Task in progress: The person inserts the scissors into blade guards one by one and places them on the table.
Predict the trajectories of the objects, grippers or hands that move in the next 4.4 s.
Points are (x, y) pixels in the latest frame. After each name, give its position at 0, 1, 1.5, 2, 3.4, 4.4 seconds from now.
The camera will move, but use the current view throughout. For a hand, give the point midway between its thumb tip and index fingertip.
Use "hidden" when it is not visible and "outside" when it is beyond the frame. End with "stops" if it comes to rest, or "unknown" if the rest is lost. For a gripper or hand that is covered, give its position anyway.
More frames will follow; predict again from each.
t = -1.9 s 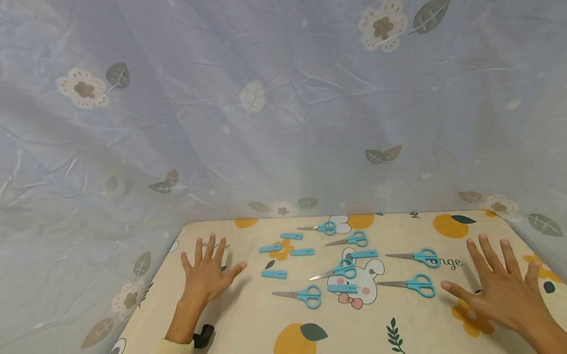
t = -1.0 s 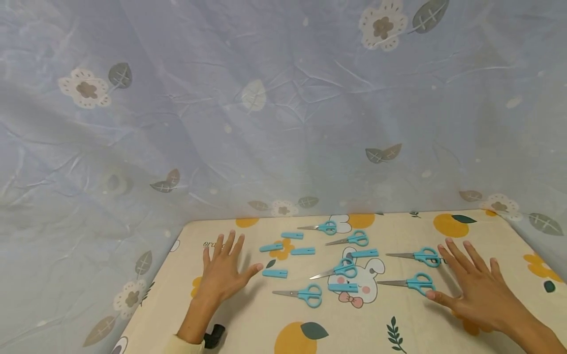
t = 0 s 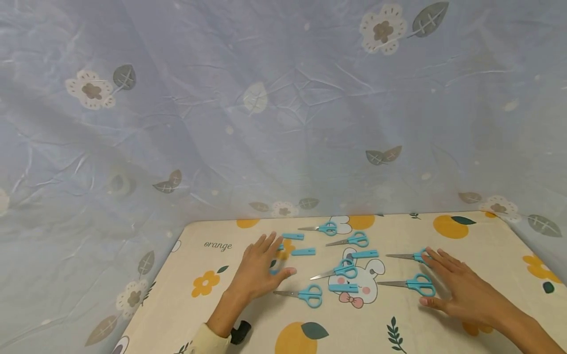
left hand: (287, 251) (321, 262) (336, 269) (347, 281) (347, 290) (351, 294)
right hand: (418, 276) (415, 280) (413, 281) (411, 284) stops

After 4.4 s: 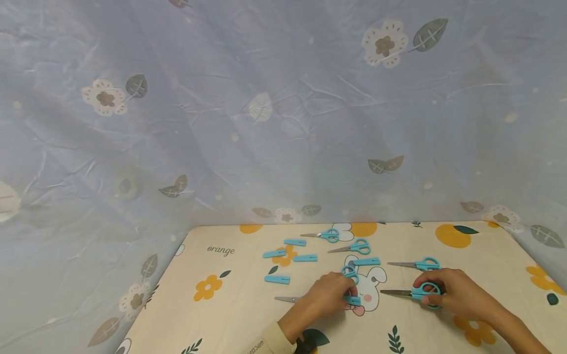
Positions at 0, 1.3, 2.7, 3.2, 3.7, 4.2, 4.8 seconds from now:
blue-handled scissors: (415, 293) (411, 288) (404, 292) (398, 293) (393, 294) stops
blue blade guard: (352, 300) (356, 287) (362, 288) (363, 291) stops
left hand: (352, 302) (352, 284) (358, 288) (360, 289) stops
right hand: (415, 294) (411, 282) (403, 286) (399, 286) (393, 286) stops

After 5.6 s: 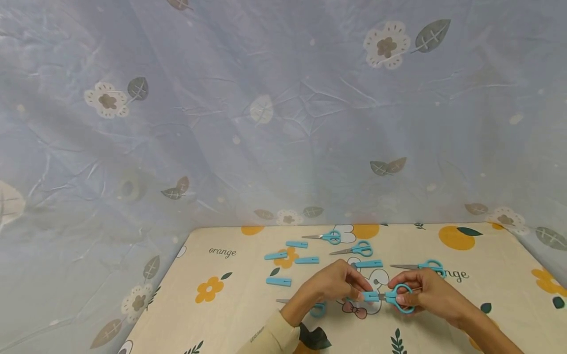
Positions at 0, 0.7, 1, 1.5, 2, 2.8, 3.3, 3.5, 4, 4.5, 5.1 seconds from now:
blue-handled scissors: (391, 297) (391, 301) (391, 301) (390, 303) (389, 305) (389, 309) (389, 311) (389, 313) (387, 317) stops
blue blade guard: (369, 296) (371, 300) (371, 301) (372, 302) (373, 305) (375, 309) (374, 310) (372, 312) (373, 314) (369, 314) (363, 314)
left hand: (365, 295) (367, 299) (367, 300) (369, 301) (371, 303) (372, 308) (369, 309) (369, 311) (370, 311) (368, 314) (370, 294)
right hand: (390, 292) (390, 295) (390, 296) (389, 298) (389, 300) (386, 303) (389, 306) (391, 305) (399, 304) (402, 304) (413, 297)

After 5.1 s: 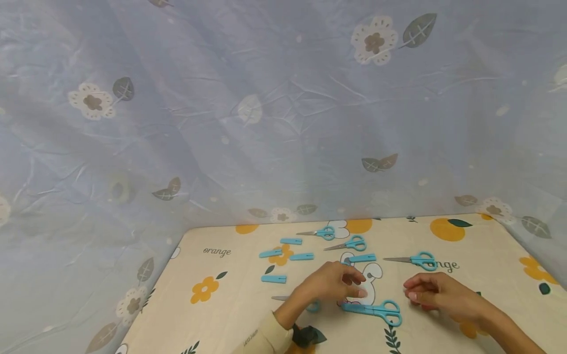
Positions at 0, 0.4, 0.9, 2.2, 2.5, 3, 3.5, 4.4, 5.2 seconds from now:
blue blade guard: (362, 258) (362, 258) (362, 258) (366, 258) (367, 258) (368, 260) (370, 262) (367, 262) (360, 271)
left hand: (363, 288) (363, 273) (364, 262) (365, 259) (361, 258) (364, 261) (365, 261) (365, 265) (356, 271)
right hand: (406, 289) (411, 280) (418, 265) (418, 258) (419, 260) (418, 263) (418, 264) (420, 257) (416, 266)

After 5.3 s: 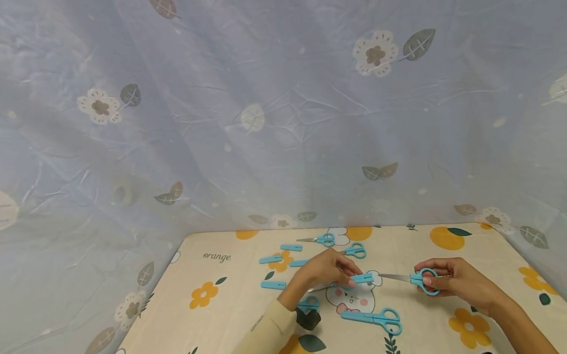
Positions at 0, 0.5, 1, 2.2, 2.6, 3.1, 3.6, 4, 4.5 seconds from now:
blue-handled scissors: (415, 279) (412, 284) (410, 289) (394, 297) (392, 296) (390, 297) stops
blue blade guard: (361, 278) (362, 282) (363, 287) (365, 296) (366, 295) (367, 297) stops
left hand: (356, 278) (356, 281) (357, 286) (359, 293) (360, 293) (361, 295) (363, 295) (364, 295) (368, 296)
right hand: (415, 274) (412, 277) (411, 281) (394, 289) (393, 289) (389, 288) stops

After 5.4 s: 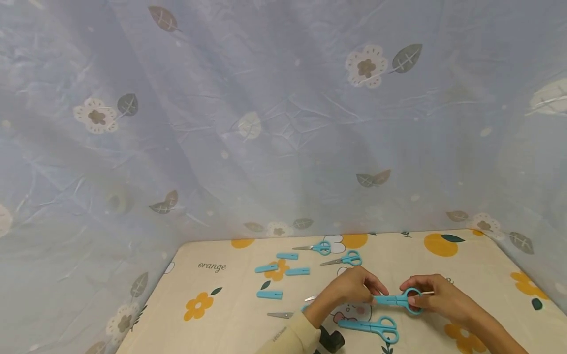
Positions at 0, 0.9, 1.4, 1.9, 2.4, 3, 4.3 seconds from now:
blue-handled scissors: (400, 300) (410, 310) stops
left hand: (377, 299) (393, 295) (374, 288) (346, 283) (316, 276) (301, 277) (272, 283)
right hand: (403, 292) (422, 293) (420, 291) (404, 289) (384, 286) (374, 285) (344, 284)

